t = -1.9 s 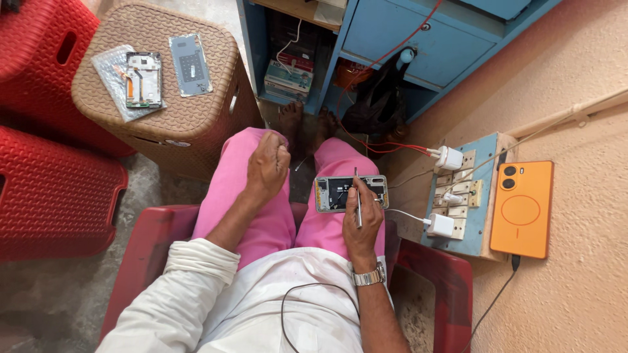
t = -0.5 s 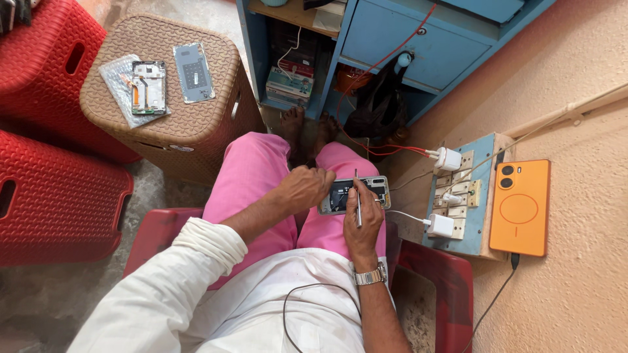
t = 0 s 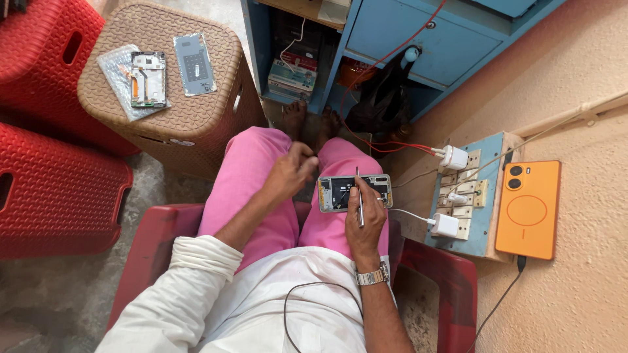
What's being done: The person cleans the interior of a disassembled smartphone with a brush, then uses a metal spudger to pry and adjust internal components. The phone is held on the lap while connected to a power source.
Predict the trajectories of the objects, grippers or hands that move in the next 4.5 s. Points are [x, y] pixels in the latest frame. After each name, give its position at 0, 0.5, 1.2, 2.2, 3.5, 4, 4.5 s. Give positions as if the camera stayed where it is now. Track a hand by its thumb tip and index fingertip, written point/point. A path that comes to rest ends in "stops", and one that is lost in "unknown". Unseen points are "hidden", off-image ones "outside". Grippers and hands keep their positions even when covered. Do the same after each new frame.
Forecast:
slim metal tweezer-like pry tool: [360, 199] [360, 199] [340, 213] [337, 215] [335, 213] [339, 213] [347, 211]
left hand: [316, 159]/[310, 155] [328, 181]/[337, 182] [332, 196]/[332, 191] stops
right hand: [354, 189]/[357, 178] [354, 189]/[357, 178] [333, 202]/[331, 190] [331, 205]/[330, 194] [329, 205]/[327, 194] [333, 203]/[332, 193] [341, 201]/[342, 189]

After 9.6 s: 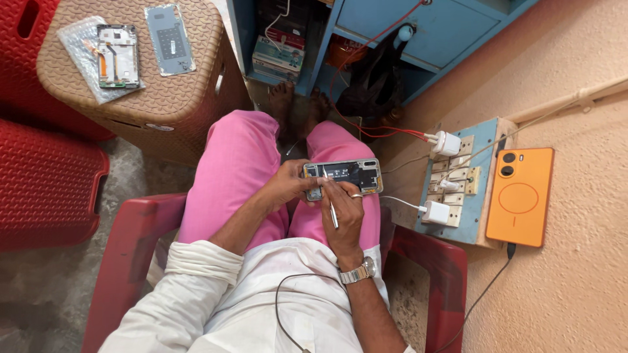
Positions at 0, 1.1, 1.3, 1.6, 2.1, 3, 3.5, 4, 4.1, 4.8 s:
slim metal tweezer-like pry tool: [331, 199] [340, 195] [331, 197] [332, 198] [330, 197] [342, 197] [344, 197] [345, 199] [341, 201] [338, 199]
right hand: [325, 192]/[325, 180] [333, 189]/[334, 174] [324, 192]/[323, 177] [324, 191]/[324, 178] [324, 191]/[323, 178] [333, 189]/[335, 177] [338, 189]/[340, 176] [339, 190]/[340, 178] [335, 192]/[337, 178] [331, 191]/[334, 176]

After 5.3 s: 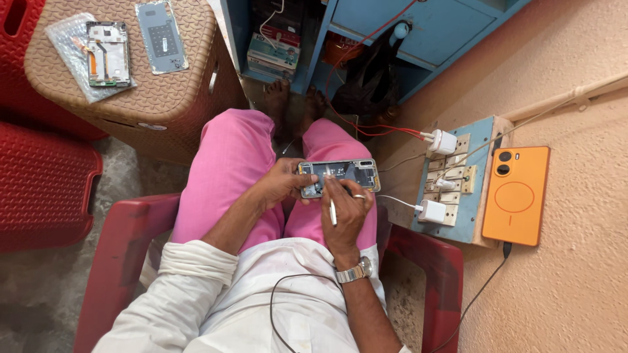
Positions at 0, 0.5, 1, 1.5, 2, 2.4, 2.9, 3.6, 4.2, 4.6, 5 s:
opened smartphone with exposed black interior: [339, 178] [339, 179] [338, 179] [338, 179] [339, 179] [339, 178] [337, 179] [336, 179] [337, 182] [330, 184] [326, 181]
slim metal tweezer-like pry tool: [331, 197] [338, 195] [327, 197] [326, 197] [326, 198] [343, 195] [336, 199] [319, 201] [378, 201] stops
left hand: [317, 176]/[318, 174] [317, 178]/[319, 171] [317, 177]/[319, 171] [317, 178]/[318, 172] [317, 177]/[319, 172] [318, 180]/[319, 170] [315, 182]/[316, 172] [312, 181]/[315, 172] [315, 183]/[316, 174] [309, 186]/[309, 175] [307, 180]/[312, 166]
right hand: [324, 190]/[327, 175] [332, 188]/[334, 173] [321, 191]/[321, 175] [319, 189]/[320, 177] [320, 190]/[322, 177] [335, 186]/[337, 173] [324, 189]/[326, 174] [311, 192]/[309, 180] [374, 190]/[372, 177] [373, 190]/[375, 177] [374, 186]/[375, 173]

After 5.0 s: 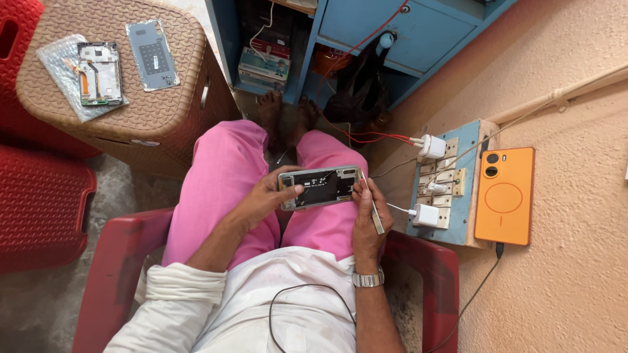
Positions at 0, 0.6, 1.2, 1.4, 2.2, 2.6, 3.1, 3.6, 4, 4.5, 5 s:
opened smartphone with exposed black interior: [320, 187] [328, 200] [326, 199] [324, 199] [320, 196] stops
slim metal tweezer-like pry tool: [372, 203] [355, 198] [358, 199] [357, 198] [364, 208] [357, 209] [355, 208] [356, 208] [329, 214] [331, 213] [326, 213]
left hand: [301, 187]/[305, 173] [316, 177]/[314, 163] [295, 158]/[294, 160] [307, 189]/[310, 190] [297, 193]/[300, 193] [297, 194]/[300, 192] [300, 193]/[301, 192] [299, 194]/[301, 193] [296, 193]/[299, 191] stops
right hand: [367, 191]/[368, 177] [348, 189]/[347, 177] [353, 190]/[351, 178] [351, 191]/[350, 178] [356, 193]/[358, 184] [349, 194]/[348, 185] [349, 193]/[349, 184] [347, 194]/[347, 185] [321, 202]/[320, 194] stops

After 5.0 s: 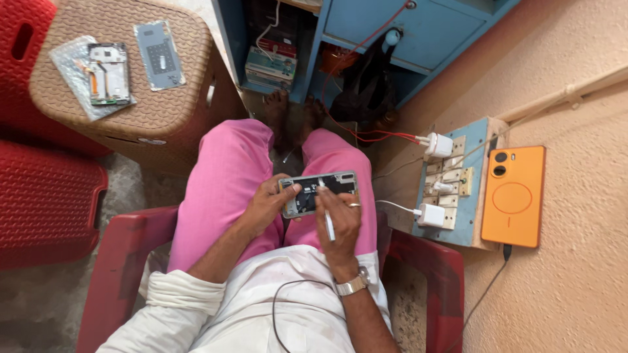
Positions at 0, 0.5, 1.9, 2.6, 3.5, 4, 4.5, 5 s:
slim metal tweezer-like pry tool: [327, 210] [328, 210] [347, 209] [348, 208] [306, 218] [311, 217] [305, 218] [311, 218]
left hand: [297, 185]/[300, 187] [298, 184]/[300, 186] [299, 189]/[300, 188] [298, 187]/[299, 187] [298, 200]/[300, 190] stops
right hand: [320, 197]/[319, 187] [319, 199]/[321, 187] [337, 195]/[339, 184] [338, 195]/[340, 184] [296, 206]/[294, 198] [299, 205]/[297, 196] [294, 208]/[292, 197] [299, 207]/[299, 195]

